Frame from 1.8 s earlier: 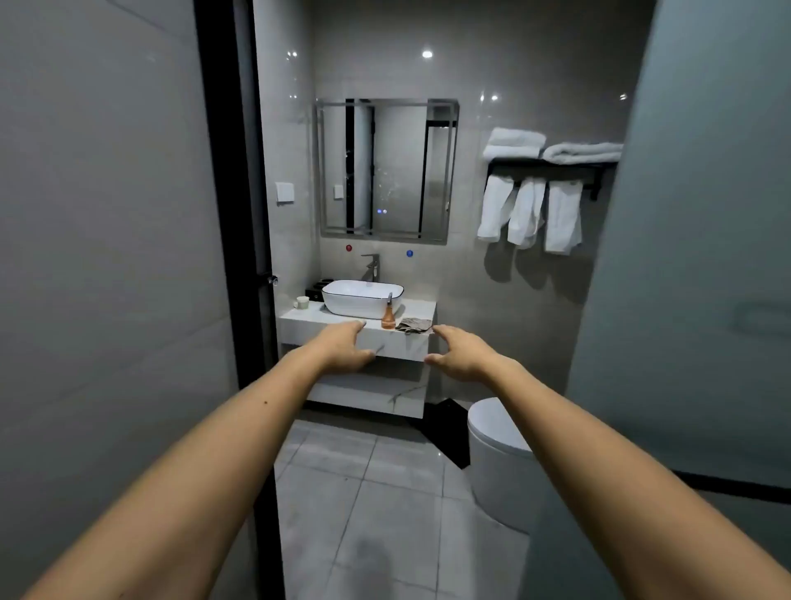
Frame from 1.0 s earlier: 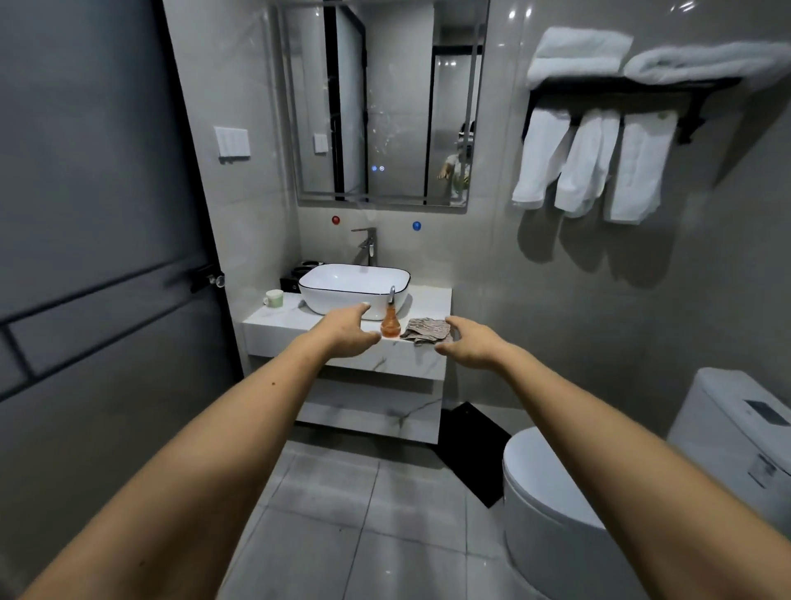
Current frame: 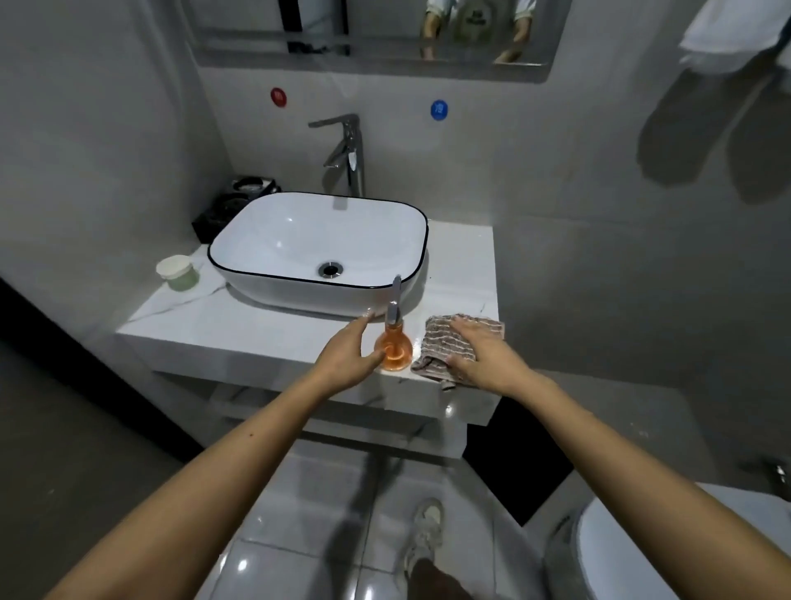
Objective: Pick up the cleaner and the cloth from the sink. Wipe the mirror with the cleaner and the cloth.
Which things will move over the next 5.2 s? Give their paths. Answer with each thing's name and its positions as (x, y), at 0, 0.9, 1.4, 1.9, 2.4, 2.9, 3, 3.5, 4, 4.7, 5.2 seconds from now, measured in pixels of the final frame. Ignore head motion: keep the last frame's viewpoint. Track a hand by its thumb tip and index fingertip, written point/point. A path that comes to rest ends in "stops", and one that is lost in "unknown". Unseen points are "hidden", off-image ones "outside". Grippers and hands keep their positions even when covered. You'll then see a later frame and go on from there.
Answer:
orange spray bottle: (393, 336) (396, 326) (408, 313) (424, 176) outside outside outside outside outside outside outside
brown striped cloth: (452, 348) (456, 362) (450, 337) (466, 176) outside outside outside outside outside outside outside
left hand: (388, 349)/(373, 309) (415, 302)/(417, 295) (424, 282)/(424, 270) (442, 136)/(438, 132) outside outside outside outside outside outside outside
right hand: (446, 355)/(449, 315) (453, 326)/(467, 319) (448, 309)/(455, 306) (464, 154)/(476, 160) outside outside outside outside outside outside outside

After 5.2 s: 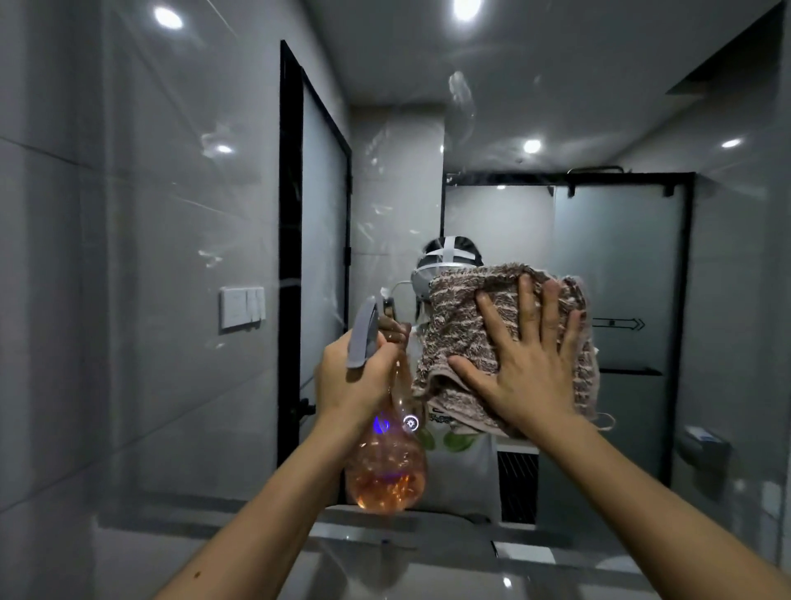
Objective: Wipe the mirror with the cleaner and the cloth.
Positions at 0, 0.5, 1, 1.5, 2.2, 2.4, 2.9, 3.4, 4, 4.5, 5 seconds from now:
orange spray bottle: (383, 427) (387, 423) (249, 450) (341, 439) (359, 495) (303, 492) (105, 437) (25, 495) (43, 457) (93, 379) (152, 325)
brown striped cloth: (504, 349) (505, 348) (352, 355) (490, 328) (519, 364) (437, 370) (222, 323) (174, 355) (183, 364) (197, 270) (296, 240)
left hand: (400, 340)/(394, 359) (407, 330)/(416, 326) (285, 349)/(291, 341) (363, 353)/(371, 348) (377, 405)/(383, 399) (319, 404)/(326, 401) (133, 353)/(126, 347) (64, 405)/(50, 406) (86, 370)/(77, 373) (122, 292)/(113, 289) (176, 230)/(175, 234)
right hand: (449, 354)/(487, 287) (446, 352)/(483, 284) (295, 373)/(301, 315) (443, 329)/(467, 265) (449, 367)/(479, 297) (372, 384)/(396, 314) (164, 335)/(178, 278) (128, 373)/(124, 325) (141, 387)/(136, 337) (150, 277)/(147, 222) (249, 231)/(263, 178)

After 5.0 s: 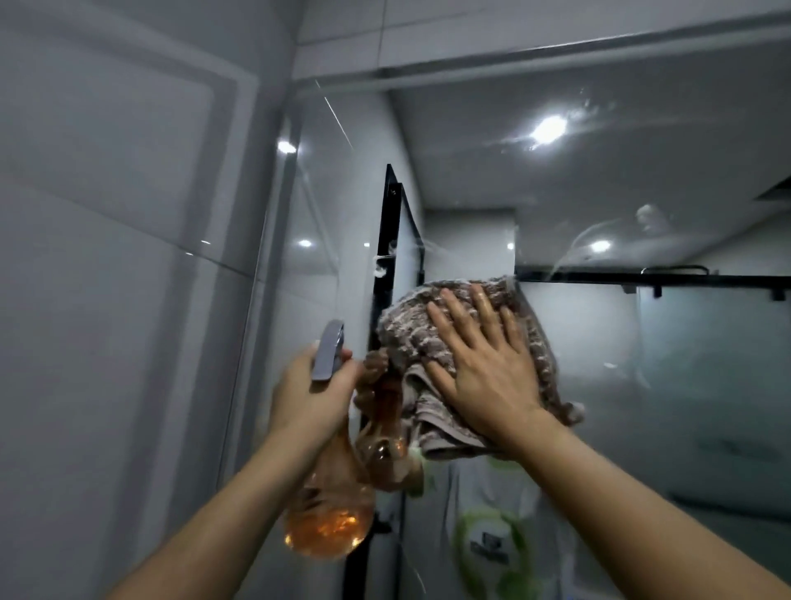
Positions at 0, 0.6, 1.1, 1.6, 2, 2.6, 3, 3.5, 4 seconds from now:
orange spray bottle: (331, 460) (366, 420) (346, 420) (257, 424) (212, 562) (216, 433) (316, 409) (565, 388) (645, 288)
brown striped cloth: (470, 365) (486, 367) (486, 367) (367, 327) (329, 496) (314, 325) (411, 285) (659, 289) (738, 266)
left hand: (363, 353)/(360, 357) (385, 320)/(391, 334) (363, 315)/(373, 332) (270, 322)/(277, 338) (241, 439)/(241, 458) (240, 330)/(239, 345) (340, 309)/(341, 323) (580, 279)/(594, 291) (669, 175)/(687, 186)
right hand: (424, 354)/(434, 297) (434, 361)/(445, 294) (425, 364)/(436, 293) (298, 341)/(308, 270) (270, 533)/(266, 468) (264, 317)/(266, 265) (369, 268)/(375, 217) (613, 261)/(631, 200) (675, 228)/(703, 168)

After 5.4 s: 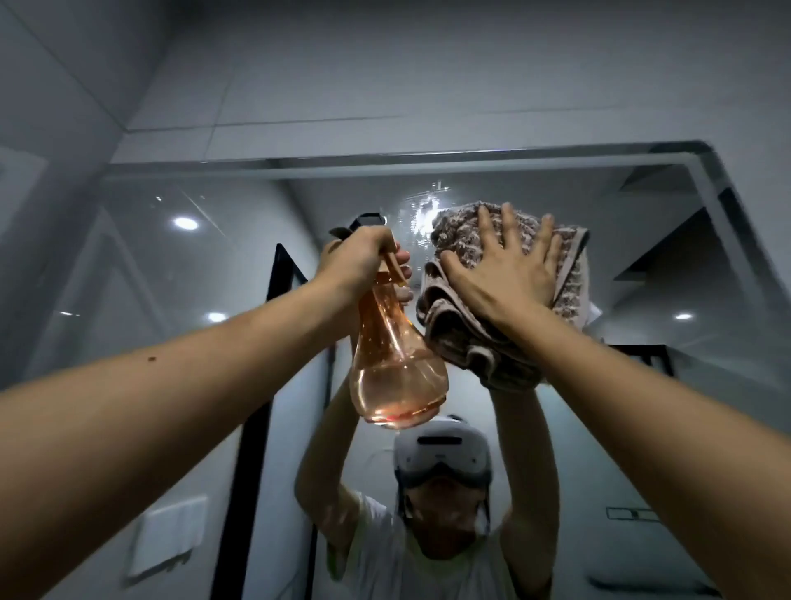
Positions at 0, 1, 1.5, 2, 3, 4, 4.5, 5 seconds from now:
orange spray bottle: (389, 336) (138, 345) (383, 383) (171, 394) (67, 395) (472, 442) (446, 425) (362, 424)
brown striped cloth: (504, 292) (297, 292) (510, 303) (377, 309) (250, 304) (598, 373) (562, 364) (493, 322)
left hand: (396, 244)/(406, 246) (170, 257)/(177, 264) (391, 286)/(410, 286) (208, 302)/(217, 308) (125, 312)/(118, 317) (508, 340)/(518, 337) (482, 329)/(487, 324) (396, 327)/(409, 328)
right hand: (442, 248)/(486, 198) (236, 259)/(270, 205) (454, 270)/(481, 215) (299, 278)/(326, 222) (187, 279)/(207, 229) (529, 326)/(554, 267) (508, 325)/(524, 264) (437, 286)/(448, 233)

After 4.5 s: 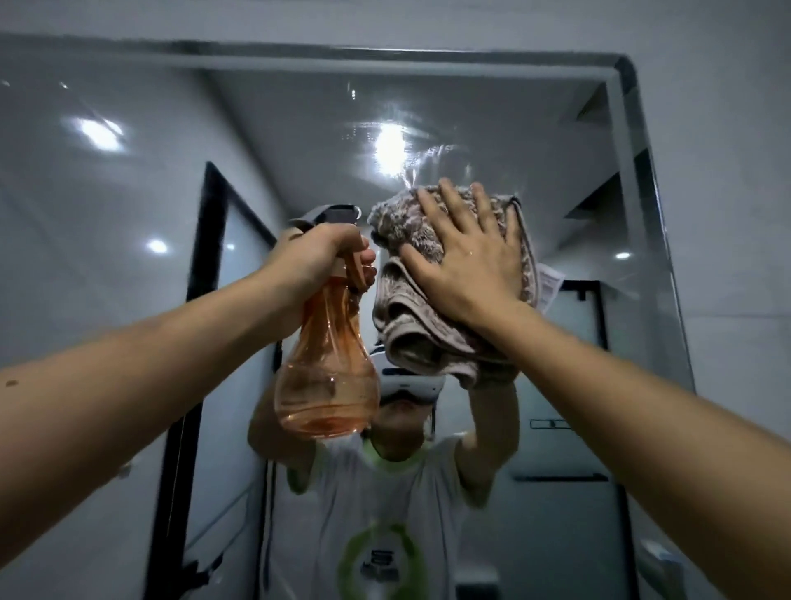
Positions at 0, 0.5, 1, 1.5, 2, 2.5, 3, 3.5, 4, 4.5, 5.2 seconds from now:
orange spray bottle: (329, 336) (238, 334) (1, 360) outside outside outside outside outside (390, 528) (410, 442) (334, 425)
brown striped cloth: (452, 282) (392, 241) (239, 262) (49, 231) outside (27, 396) (342, 448) (541, 482) (509, 464) (557, 354) (513, 342)
left hand: (367, 244)/(375, 239) (277, 239)/(286, 239) (57, 259)/(64, 264) outside outside outside (186, 468)/(191, 467) (416, 471)/(421, 449) (423, 400)/(437, 389) (443, 322)/(457, 321) (372, 315)/(389, 317)
right hand: (402, 242)/(424, 180) (332, 199)/(348, 142) (156, 225)/(183, 163) outside outside outside (279, 415)/(299, 335) (471, 436)/(492, 351) (445, 426)/(464, 348) (503, 305)/(528, 244) (465, 309)/(464, 246)

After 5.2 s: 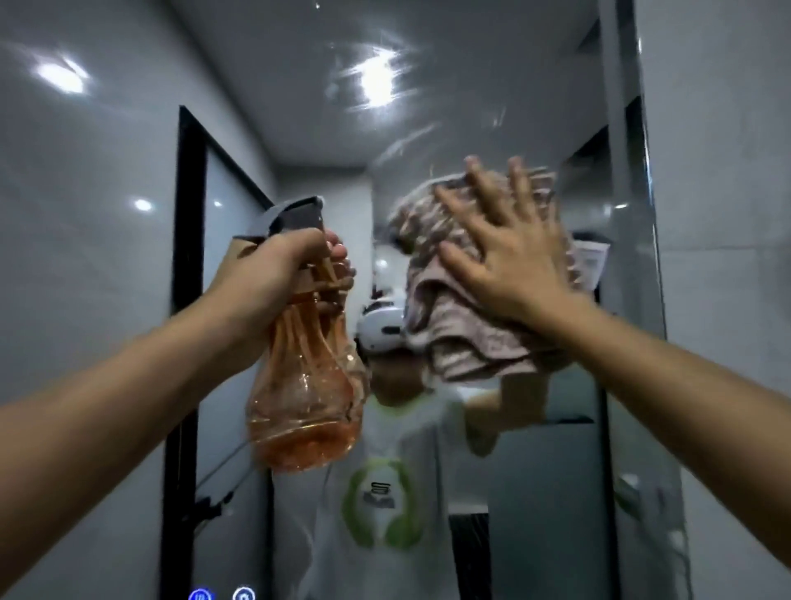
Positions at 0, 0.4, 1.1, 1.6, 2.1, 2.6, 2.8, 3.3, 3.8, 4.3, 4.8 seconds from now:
orange spray bottle: (302, 353) (305, 336) (299, 325) (270, 294) (318, 328) (477, 358) (436, 364) (108, 483) outside outside outside
brown striped cloth: (484, 275) (453, 250) (439, 284) (450, 216) (435, 239) (587, 282) (565, 280) (287, 338) (59, 399) (298, 410) (528, 480)
left hand: (338, 246)/(352, 245) (337, 230)/(353, 230) (328, 227)/(340, 223) (298, 191)/(310, 190) (339, 227)/(362, 226) (501, 253)/(505, 247) (457, 259)/(469, 256) (158, 357)/(189, 345) outside (113, 493)/(122, 475) (401, 553)/(401, 562)
right hand: (436, 242)/(437, 178) (401, 217)/(400, 151) (388, 268)/(372, 199) (398, 160)/(411, 102) (391, 200)/(401, 139) (561, 239)/(585, 180) (514, 236)/(542, 176) (201, 321)/(235, 239) outside (238, 398)/(252, 320) (469, 467)/(489, 379)

